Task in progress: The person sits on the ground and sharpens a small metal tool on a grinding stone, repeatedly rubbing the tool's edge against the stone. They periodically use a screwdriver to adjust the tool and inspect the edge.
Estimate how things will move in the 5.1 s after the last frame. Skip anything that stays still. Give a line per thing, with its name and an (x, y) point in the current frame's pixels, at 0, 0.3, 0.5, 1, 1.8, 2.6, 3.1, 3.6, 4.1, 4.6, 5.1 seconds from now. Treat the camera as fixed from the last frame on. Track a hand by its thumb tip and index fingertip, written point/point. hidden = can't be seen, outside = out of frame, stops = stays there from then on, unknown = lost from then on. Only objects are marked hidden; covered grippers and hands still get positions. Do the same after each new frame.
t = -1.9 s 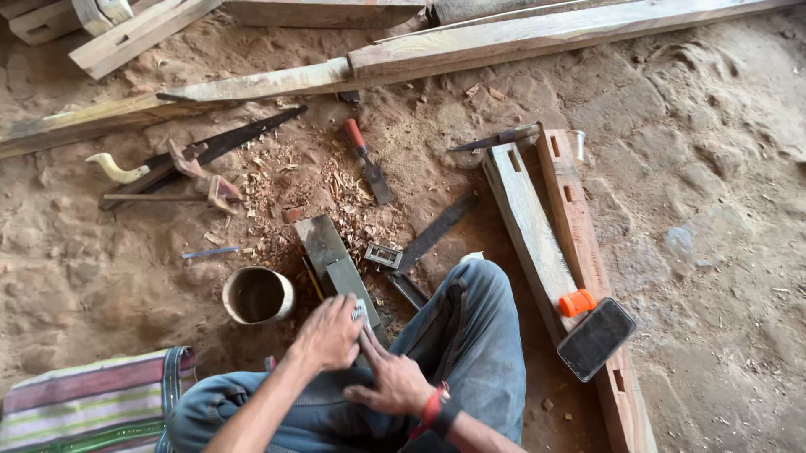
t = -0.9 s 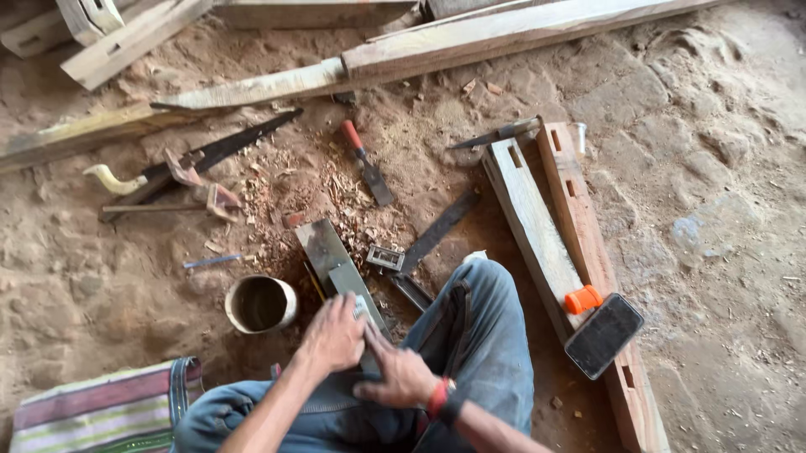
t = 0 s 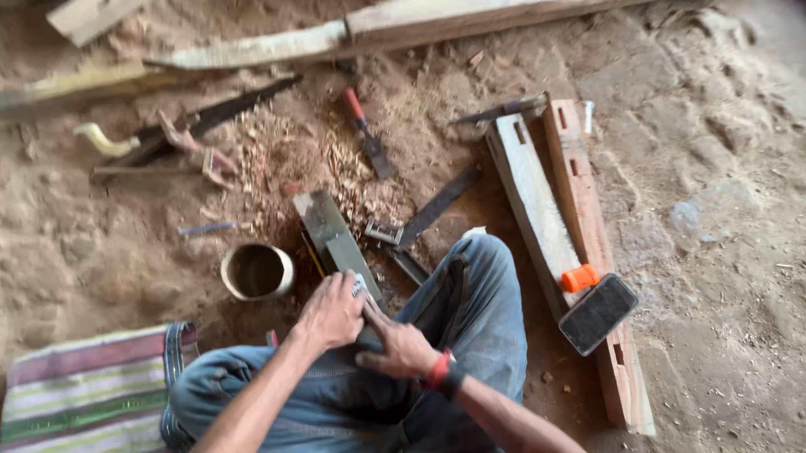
small metal blade sharpening holder: (359, 287) (335, 239) (361, 285) (357, 272) (335, 233) (363, 289) (363, 294) (317, 232) (355, 270) (359, 282) (352, 291)
left hand: (354, 309)/(355, 287) (336, 264)/(337, 248) (352, 303)/(354, 285) (350, 291)/(347, 267) (340, 259)/(336, 241) (357, 308)/(359, 288) (353, 311)/(357, 289) (319, 225)/(327, 226) (322, 262)/(357, 250) (325, 275)/(360, 263) (313, 285)/(352, 274)
right hand: (354, 354)/(361, 285) (341, 307)/(345, 245) (356, 353)/(365, 286) (354, 339)/(358, 273) (338, 299)/(343, 239) (355, 355)/(369, 289) (353, 361)/(367, 295) (370, 252)/(375, 209) (362, 270)/(362, 225) (365, 290)/(366, 240) (377, 298)/(376, 254)

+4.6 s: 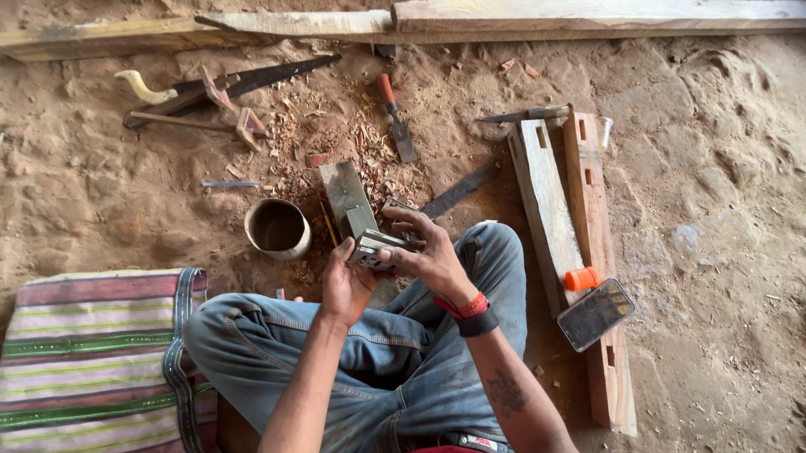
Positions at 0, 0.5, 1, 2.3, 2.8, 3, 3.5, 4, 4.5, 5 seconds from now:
small metal blade sharpening holder: (377, 250) (366, 260) (258, 237) (247, 202) (211, 215) (209, 223) (219, 217) (263, 206) (390, 154) (406, 169)
left hand: (345, 240)/(378, 234) (331, 248)/(368, 244) (242, 237)/(265, 229) (257, 217)/(245, 202) (223, 220)/(214, 218) (220, 229)/(210, 227) (229, 222)/(218, 223) (271, 218)/(266, 207) (313, 218)/(298, 198) (316, 270)/(306, 252)
right hand: (384, 255)/(389, 211) (393, 266)/(396, 225) (417, 246)/(410, 233) (421, 240)/(415, 231) (309, 232)/(298, 217) (284, 237)/(282, 235) (285, 233)/(279, 232) (286, 204)/(278, 186) (400, 148)/(400, 151) (410, 166)/(404, 162)

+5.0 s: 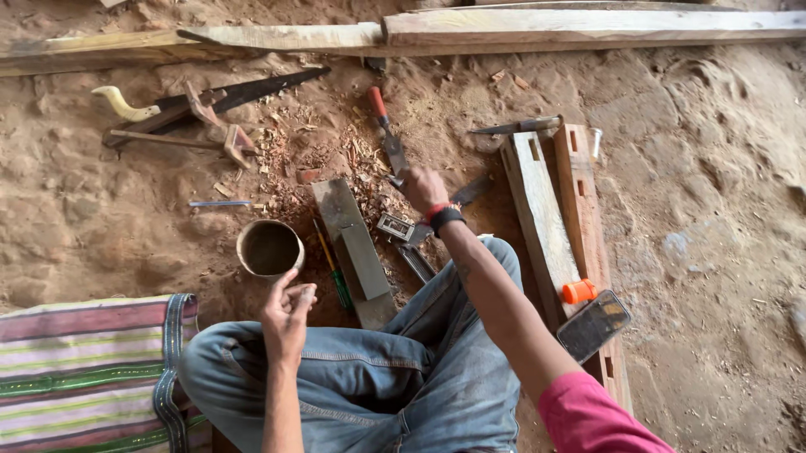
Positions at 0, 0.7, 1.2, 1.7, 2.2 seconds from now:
small metal blade sharpening holder: (398, 182) (394, 201) stops
left hand: (311, 290)/(299, 271) (359, 253)/(353, 234) (306, 292)/(296, 279) (246, 260)/(236, 241) (369, 267)/(364, 250)
right hand: (403, 179)/(396, 175) (397, 227)/(378, 214) (408, 212)/(406, 202) (419, 200)/(414, 179) (389, 245)/(379, 209)

